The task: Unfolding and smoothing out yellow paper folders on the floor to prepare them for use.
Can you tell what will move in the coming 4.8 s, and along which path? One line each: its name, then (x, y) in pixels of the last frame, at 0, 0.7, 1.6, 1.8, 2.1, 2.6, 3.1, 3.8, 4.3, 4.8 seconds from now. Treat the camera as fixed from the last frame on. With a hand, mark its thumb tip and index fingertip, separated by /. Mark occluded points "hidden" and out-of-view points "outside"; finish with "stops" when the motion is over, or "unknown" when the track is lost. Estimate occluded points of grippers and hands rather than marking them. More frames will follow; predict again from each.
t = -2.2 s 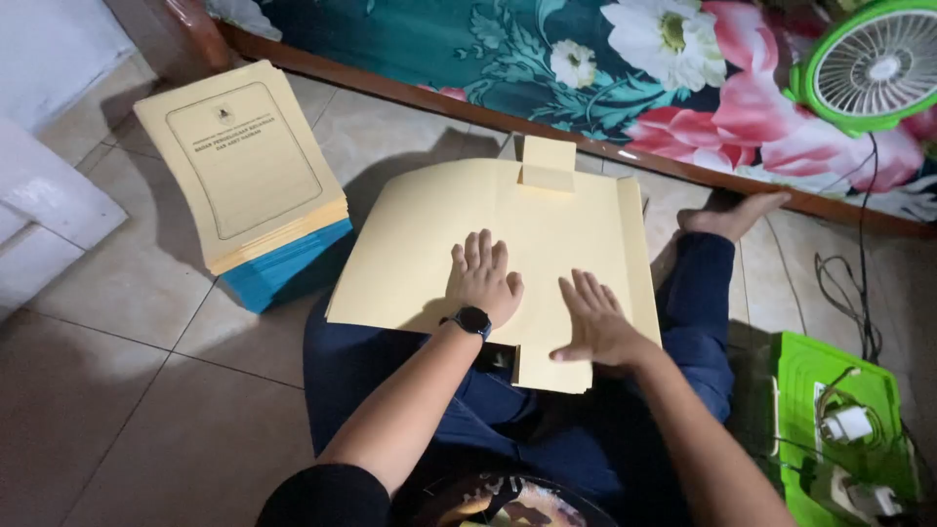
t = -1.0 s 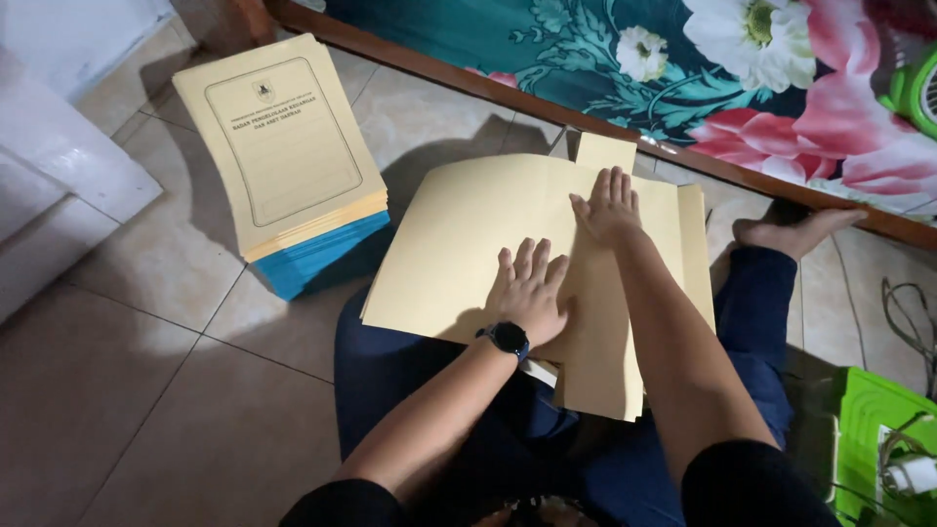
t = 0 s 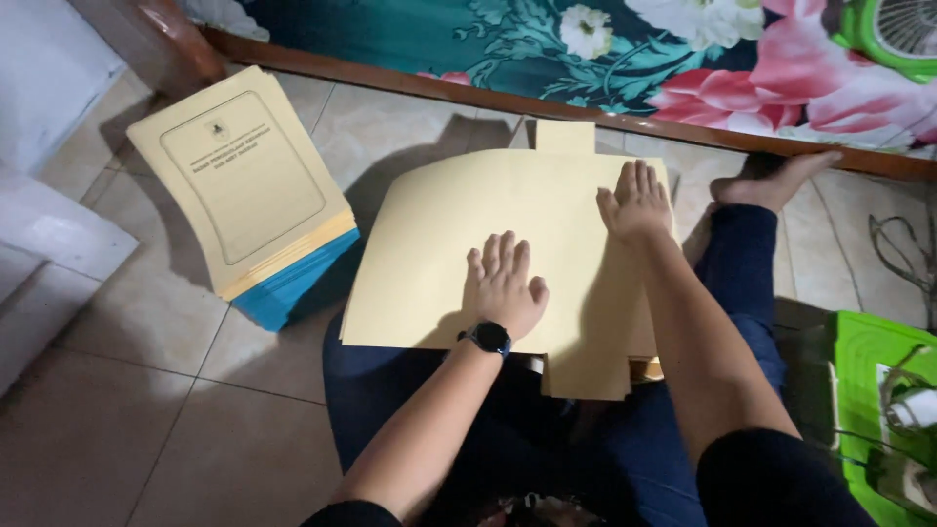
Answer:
right hand: (605, 188)/(633, 166) (614, 318)/(649, 284) (615, 318)/(651, 284) (614, 316)/(651, 283) (615, 316)/(649, 285) (601, 301)/(644, 272) (595, 289)/(629, 259) (590, 304)/(626, 273) (590, 303)/(624, 272) (575, 351)/(613, 272)

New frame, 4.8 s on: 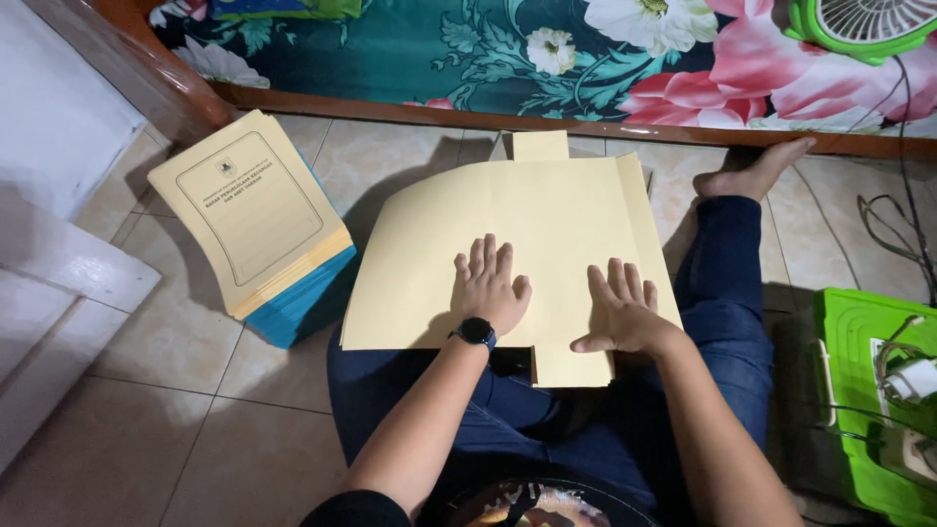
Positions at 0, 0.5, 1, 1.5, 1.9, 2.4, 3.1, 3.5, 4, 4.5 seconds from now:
yellow paper folder: (247, 205) (247, 205) (247, 205) (247, 205) (247, 205) (247, 205) (247, 205) (242, 226) (393, 215) (498, 252)
left hand: (520, 273)/(504, 247) (522, 274)/(506, 248) (521, 275)/(506, 248) (521, 276)/(505, 249) (521, 274)/(504, 247) (475, 304)/(464, 278) (323, 266)/(301, 258) (298, 258)/(303, 250) (302, 270)/(306, 262) (366, 323)/(351, 311)
right hand: (563, 344)/(595, 267) (564, 333)/(590, 263) (543, 353)/(560, 277) (556, 304)/(579, 274) (572, 292)/(607, 265) (565, 299)/(612, 268) (341, 257)/(353, 236) (331, 255)/(336, 248) (467, 239)/(472, 226) (631, 294)/(647, 278)

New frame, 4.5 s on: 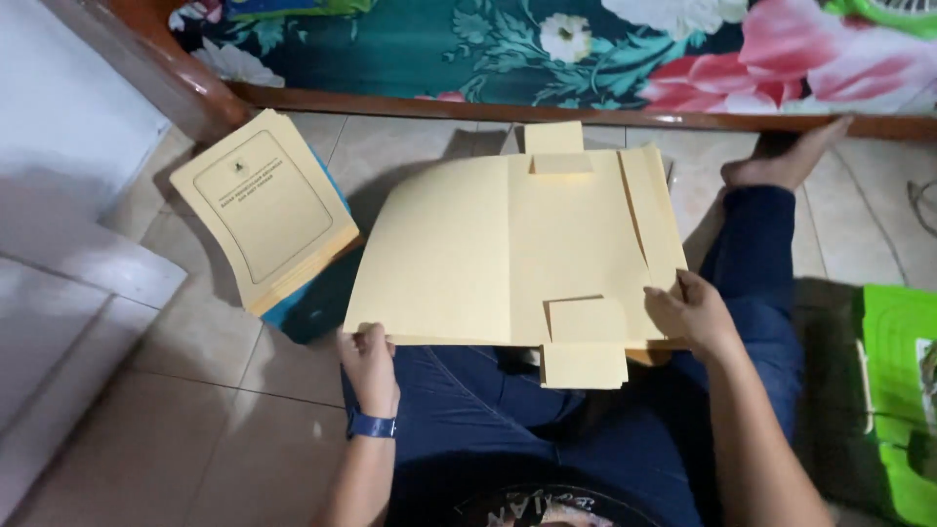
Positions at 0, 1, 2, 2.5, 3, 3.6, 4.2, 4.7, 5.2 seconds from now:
left hand: (380, 327)/(365, 315) (534, 269)/(521, 241) (529, 272)/(518, 246) (526, 269)/(511, 245) (520, 275)/(506, 249) (521, 277)/(505, 249) (521, 281)/(505, 253) (528, 288)/(511, 250) (526, 277)/(511, 252)
right hand: (651, 294)/(669, 277) (656, 302)/(679, 265) (606, 195)/(629, 166) (603, 242)/(631, 204) (575, 378)/(599, 275) (578, 372)/(601, 275) (541, 229)/(568, 194) (526, 172)/(556, 142) (529, 190)/(549, 159)

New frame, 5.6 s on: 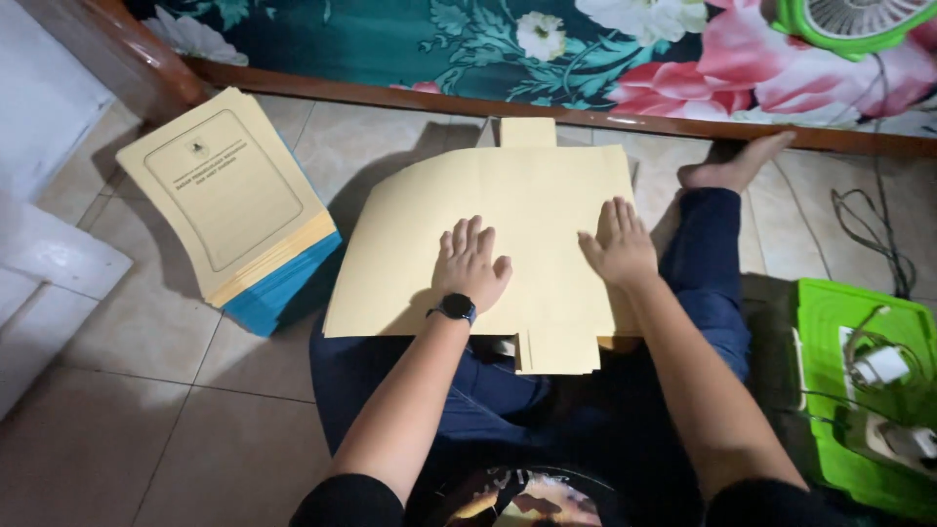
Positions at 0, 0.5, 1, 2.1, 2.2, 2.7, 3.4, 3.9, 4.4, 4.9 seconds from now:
left hand: (503, 254)/(487, 232) (516, 268)/(498, 237) (516, 273)/(502, 239) (507, 275)/(498, 242) (506, 275)/(498, 241) (506, 273)/(497, 242) (502, 271)/(496, 243) (477, 266)/(463, 244) (309, 240)/(280, 217) (297, 240)/(268, 221)
right hand: (581, 235)/(613, 203) (554, 345)/(602, 275) (577, 348)/(611, 268) (535, 371)/(549, 280) (535, 370)/(549, 281) (536, 372)/(549, 281) (533, 373)/(548, 281) (534, 350)/(553, 288) (361, 256)/(368, 233) (288, 252)/(305, 226)

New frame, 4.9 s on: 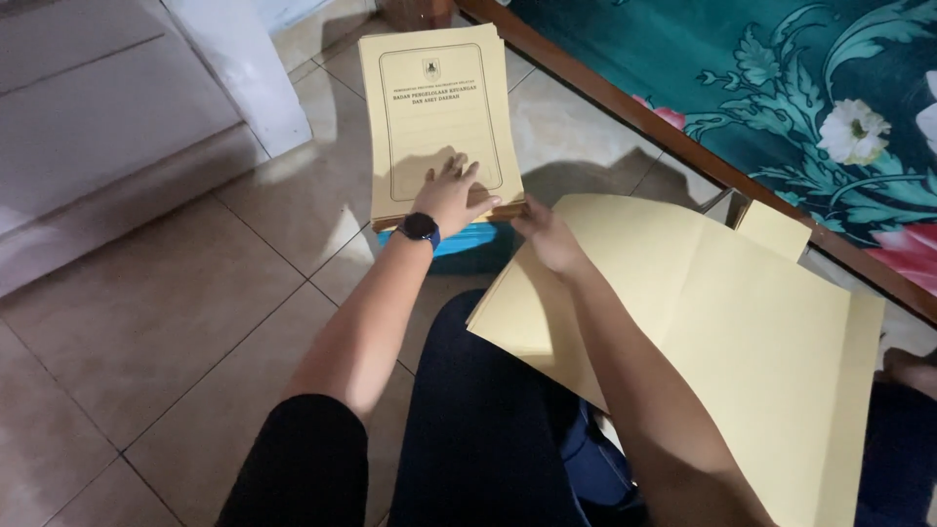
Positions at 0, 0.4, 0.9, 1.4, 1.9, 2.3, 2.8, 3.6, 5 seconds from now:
yellow paper folder: (439, 119) (439, 119) (439, 119) (439, 119) (442, 118) (446, 114) (558, 172) (647, 291) (641, 295)
left hand: (497, 200)/(476, 165) (484, 203)/(471, 176) (485, 216)/(470, 164) (482, 211)/(469, 162) (480, 204)/(477, 168) (467, 197)/(481, 181) (515, 216)/(529, 198) (634, 309)/(594, 261) (685, 352)/(671, 309)
right hand: (501, 216)/(520, 194) (508, 222)/(524, 200) (511, 213)/(525, 197) (518, 212)/(528, 197) (509, 203)/(518, 171) (523, 196)/(528, 175) (606, 250)/(667, 202) (823, 446)/(826, 431) (780, 334)/(815, 311)

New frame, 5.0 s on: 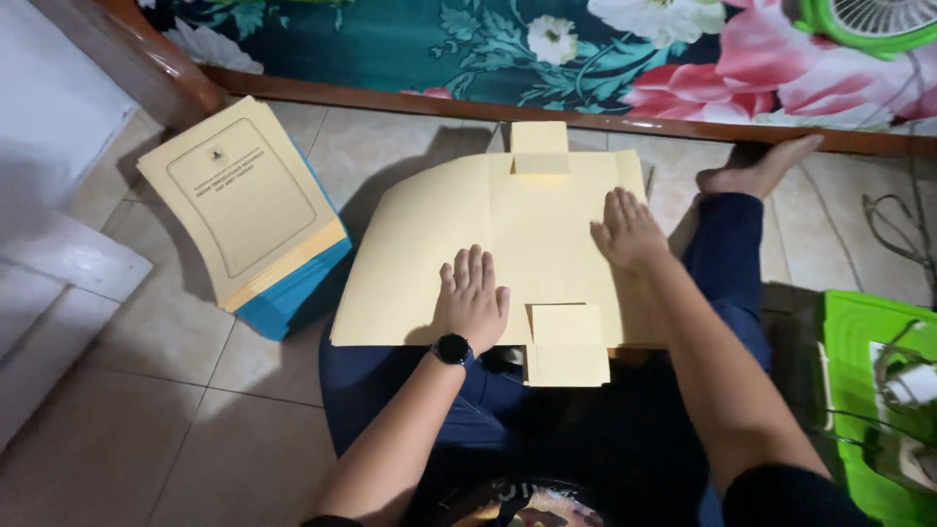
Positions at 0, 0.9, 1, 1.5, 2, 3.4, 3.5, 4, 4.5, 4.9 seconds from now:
right hand: (597, 226)/(614, 194) (565, 353)/(584, 268) (556, 370)/(574, 275) (540, 372)/(547, 280) (569, 320)/(617, 267) (543, 196)/(572, 171) (569, 205)/(602, 182) (592, 276)/(625, 243) (581, 190)/(609, 166) (585, 277)/(618, 241)

